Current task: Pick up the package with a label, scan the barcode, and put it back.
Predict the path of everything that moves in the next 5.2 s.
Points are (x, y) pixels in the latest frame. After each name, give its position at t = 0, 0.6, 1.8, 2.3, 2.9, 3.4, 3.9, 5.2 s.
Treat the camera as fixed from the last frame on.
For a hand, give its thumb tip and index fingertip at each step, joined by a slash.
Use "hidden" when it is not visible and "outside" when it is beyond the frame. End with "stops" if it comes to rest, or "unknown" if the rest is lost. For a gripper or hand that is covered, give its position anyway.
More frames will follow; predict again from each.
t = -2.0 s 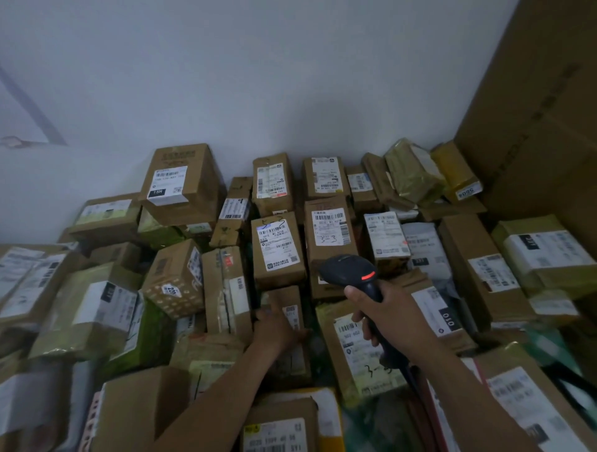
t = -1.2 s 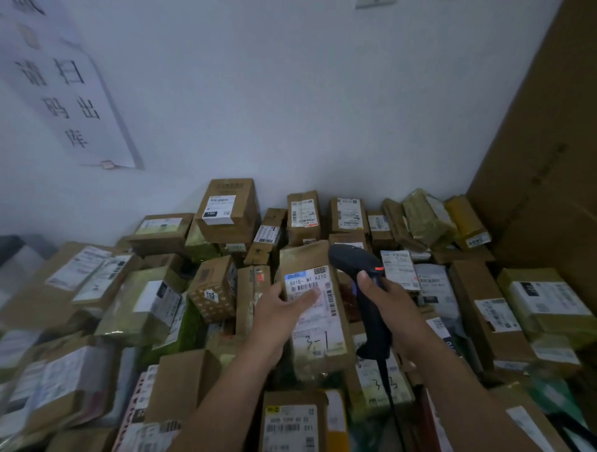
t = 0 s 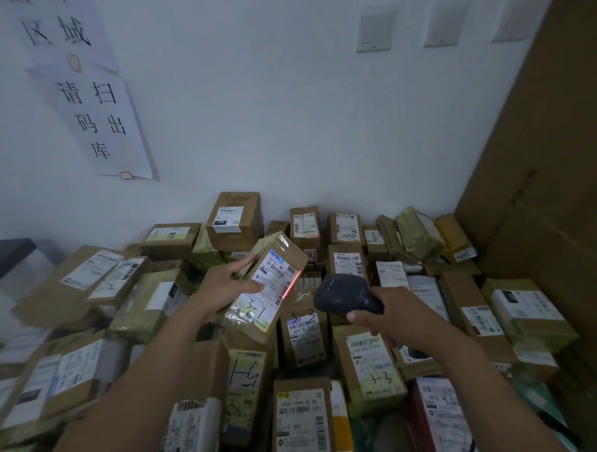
black barcode scanner: (351, 296) (376, 265) (384, 262) (393, 263) (400, 263) (392, 262) (383, 268) (383, 302)
taped cardboard box marked 3-1: (265, 285) (278, 280) (348, 274) (357, 274) (362, 277) (354, 277) (307, 314) (310, 359)
cardboard box with blue-scribbled label: (304, 337) (304, 337) (306, 320) (304, 309) (299, 284) (303, 278) stops
left hand: (263, 290)/(258, 252) (276, 277)/(269, 265) (310, 302)/(303, 280) (307, 285)/(298, 267) (322, 284)/(290, 255) (340, 248)/(343, 256) (306, 300)/(294, 280) (305, 381)/(315, 325)
right hand: (345, 313)/(354, 304) (369, 270)/(370, 280) (366, 270)/(363, 265) (375, 269)/(373, 265) (381, 273)/(379, 268) (375, 272)/(372, 266) (366, 273)/(365, 268) (368, 312)/(367, 306)

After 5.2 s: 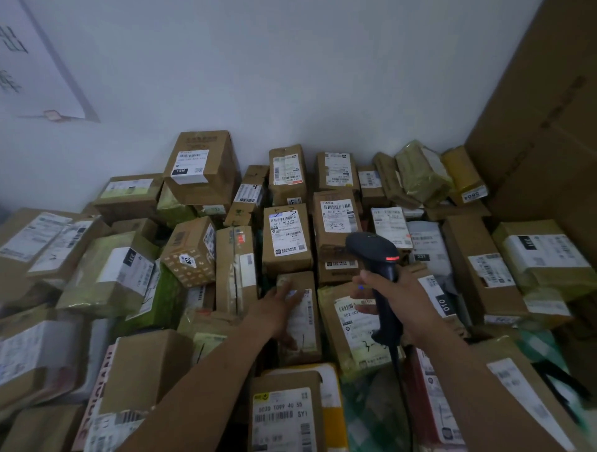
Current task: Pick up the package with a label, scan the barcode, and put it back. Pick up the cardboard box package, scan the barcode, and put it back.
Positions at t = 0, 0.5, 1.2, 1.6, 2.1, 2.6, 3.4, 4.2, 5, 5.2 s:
black barcode scanner: (379, 261) (381, 290) outside outside outside outside outside outside outside outside
small cardboard box with yellow-cornered label: (286, 415) (286, 415) (294, 346) (296, 345) (251, 367) (252, 378) (389, 431) outside outside outside
white foam box with orange tape marked 1-9: (329, 410) (329, 410) (329, 410) (329, 410) (329, 410) (329, 410) (329, 410) (329, 410) (301, 443) outside
left hand: (291, 345)/(301, 284) (300, 318)/(287, 286) (317, 449)/(225, 389) outside outside/(185, 440) outside/(188, 440) outside outside outside outside
right hand: (360, 274)/(360, 267) (367, 308)/(370, 305) outside outside outside outside outside outside outside outside

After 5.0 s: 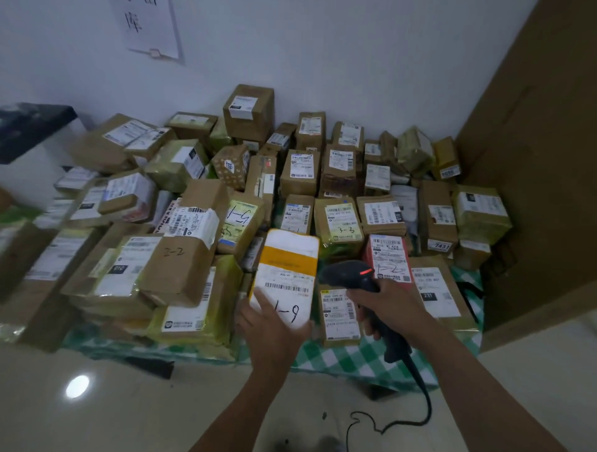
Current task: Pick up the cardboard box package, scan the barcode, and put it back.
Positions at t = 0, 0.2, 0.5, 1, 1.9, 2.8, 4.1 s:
black barcode scanner: (356, 280) (354, 286) (356, 297) (355, 300) (388, 275) (434, 269) (251, 203)
small cardboard box with yellow-cornered label: (339, 314) (339, 314) (339, 314) (339, 314) (339, 314) (367, 310) (282, 266)
white foam box with orange tape marked 1-9: (285, 279) (296, 285) (293, 284) (294, 285) (294, 286) (288, 304) (288, 304)
left hand: (316, 328)/(257, 299) (310, 322)/(253, 295) (307, 328)/(265, 292) (305, 332)/(267, 293) (314, 307)/(293, 272) (385, 338)/(364, 268) (208, 251)/(167, 229)
right hand: (349, 295)/(354, 300) (344, 297)/(351, 307) (348, 305)/(352, 318) (345, 307)/(350, 322) (374, 285)/(379, 295) (421, 279)/(426, 292) (235, 212)/(240, 221)

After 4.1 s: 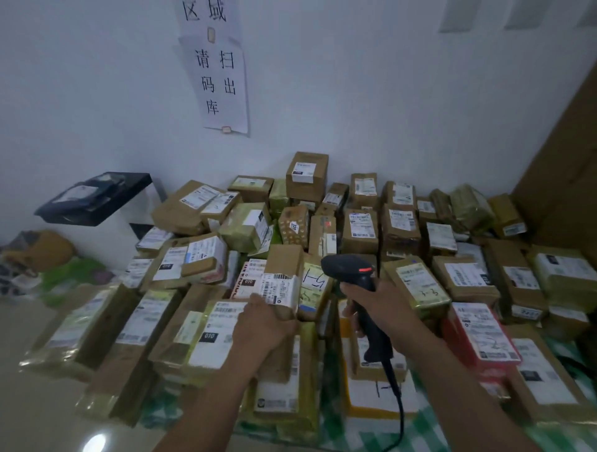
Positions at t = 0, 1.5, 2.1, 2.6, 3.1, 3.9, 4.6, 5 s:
black barcode scanner: (355, 277) (324, 276) (364, 262) (420, 276) (504, 302) (588, 406) (582, 411) (453, 365)
long cardboard box marked 2-2: (278, 303) (246, 279) (278, 277) (365, 301) (453, 324) (511, 441) (505, 442) (430, 395)
left hand: (297, 320)/(253, 295) (236, 302)/(240, 260) (267, 298)/(265, 264) (360, 304)/(350, 295) (442, 339)/(418, 314) (471, 434)/(449, 413) (462, 437)/(449, 403) (332, 396)/(310, 370)
right hand: (341, 286)/(344, 295) (320, 292)/(329, 296) (353, 274)/(356, 280) (406, 279)/(408, 290) (484, 307)/(485, 320) (574, 425)/(581, 435) (565, 428)/(577, 435) (443, 387)/(444, 384)

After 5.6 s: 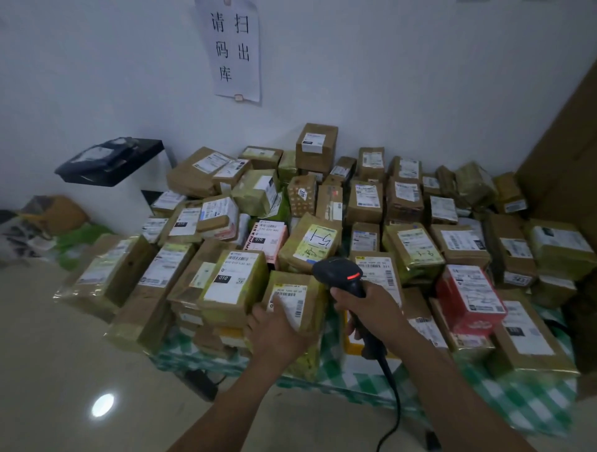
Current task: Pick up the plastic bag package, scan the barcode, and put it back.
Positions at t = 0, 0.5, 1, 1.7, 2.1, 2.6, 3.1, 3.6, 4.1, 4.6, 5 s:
black barcode scanner: (344, 280) (346, 253) (340, 249) (332, 269) (332, 273) (329, 247) (315, 243) (334, 240) (373, 279) (378, 284) (384, 305)
box wrapped in yellow-green plastic tape: (290, 308) (289, 273) (282, 263) (246, 262) (247, 262) (231, 257) (234, 249) (227, 244) (241, 249) stops
narrow taped box with black-and-white label: (306, 362) (306, 362) (306, 362) (306, 362) (306, 362) (306, 362) (306, 362) (306, 362) (306, 362) (306, 362) (306, 326)
left hand: (320, 329)/(272, 294) (284, 280)/(270, 262) (267, 278)/(263, 249) (231, 273)/(229, 224) (232, 273)/(230, 225) (220, 256)/(201, 240) (220, 253)/(212, 255) (245, 255)/(225, 232) (295, 294)/(290, 274) (315, 320)/(301, 299) (328, 374)/(290, 349)
right hand: (334, 290)/(339, 297) (331, 260)/(330, 261) (328, 263)/(325, 255) (328, 288)/(336, 285) (330, 292)/(340, 290) (319, 259)/(327, 272) (305, 253)/(312, 270) (320, 250)/(326, 269) (362, 292)/(369, 303) (368, 294)/(375, 308) (377, 318)/(382, 321)

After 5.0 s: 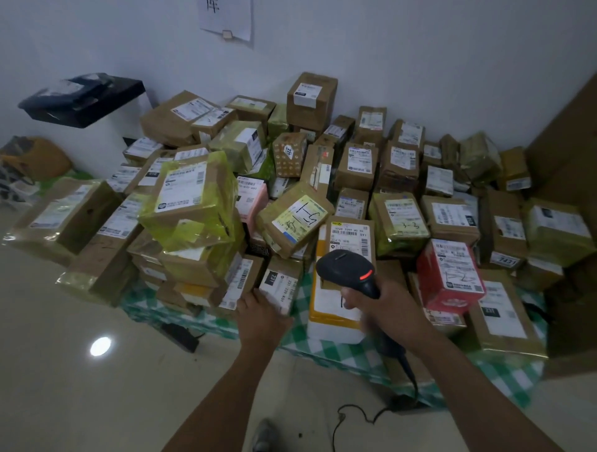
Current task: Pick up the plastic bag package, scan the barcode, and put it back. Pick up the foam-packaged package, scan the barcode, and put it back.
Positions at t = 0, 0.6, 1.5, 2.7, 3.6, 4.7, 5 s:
black barcode scanner: (352, 276) (325, 313) (347, 327) (340, 237) (350, 218) (358, 183) (356, 180)
box wrapped in yellow-green plastic tape: (189, 198) (189, 198) (189, 198) (192, 199) (259, 237) (278, 291) (278, 291)
narrow taped box with black-and-white label: (278, 291) (258, 316) (258, 316) (288, 315) (288, 315) hidden hidden
taped cardboard box marked 1-5: (296, 218) (296, 218) (296, 218) (296, 218) (296, 218) (304, 208) (307, 212)
left hand: (292, 340)/(257, 312) (266, 345)/(243, 315) (262, 343)/(222, 308) (238, 249)/(209, 228) (284, 284)/(235, 238) (295, 218)/(280, 189) (301, 225)/(296, 197)
right hand: (341, 289)/(347, 292) (320, 332)/(333, 335) (344, 347)/(360, 352) (327, 250)/(336, 277) (333, 220)/(332, 251) (344, 185)/(346, 201) (343, 181)/(343, 197)

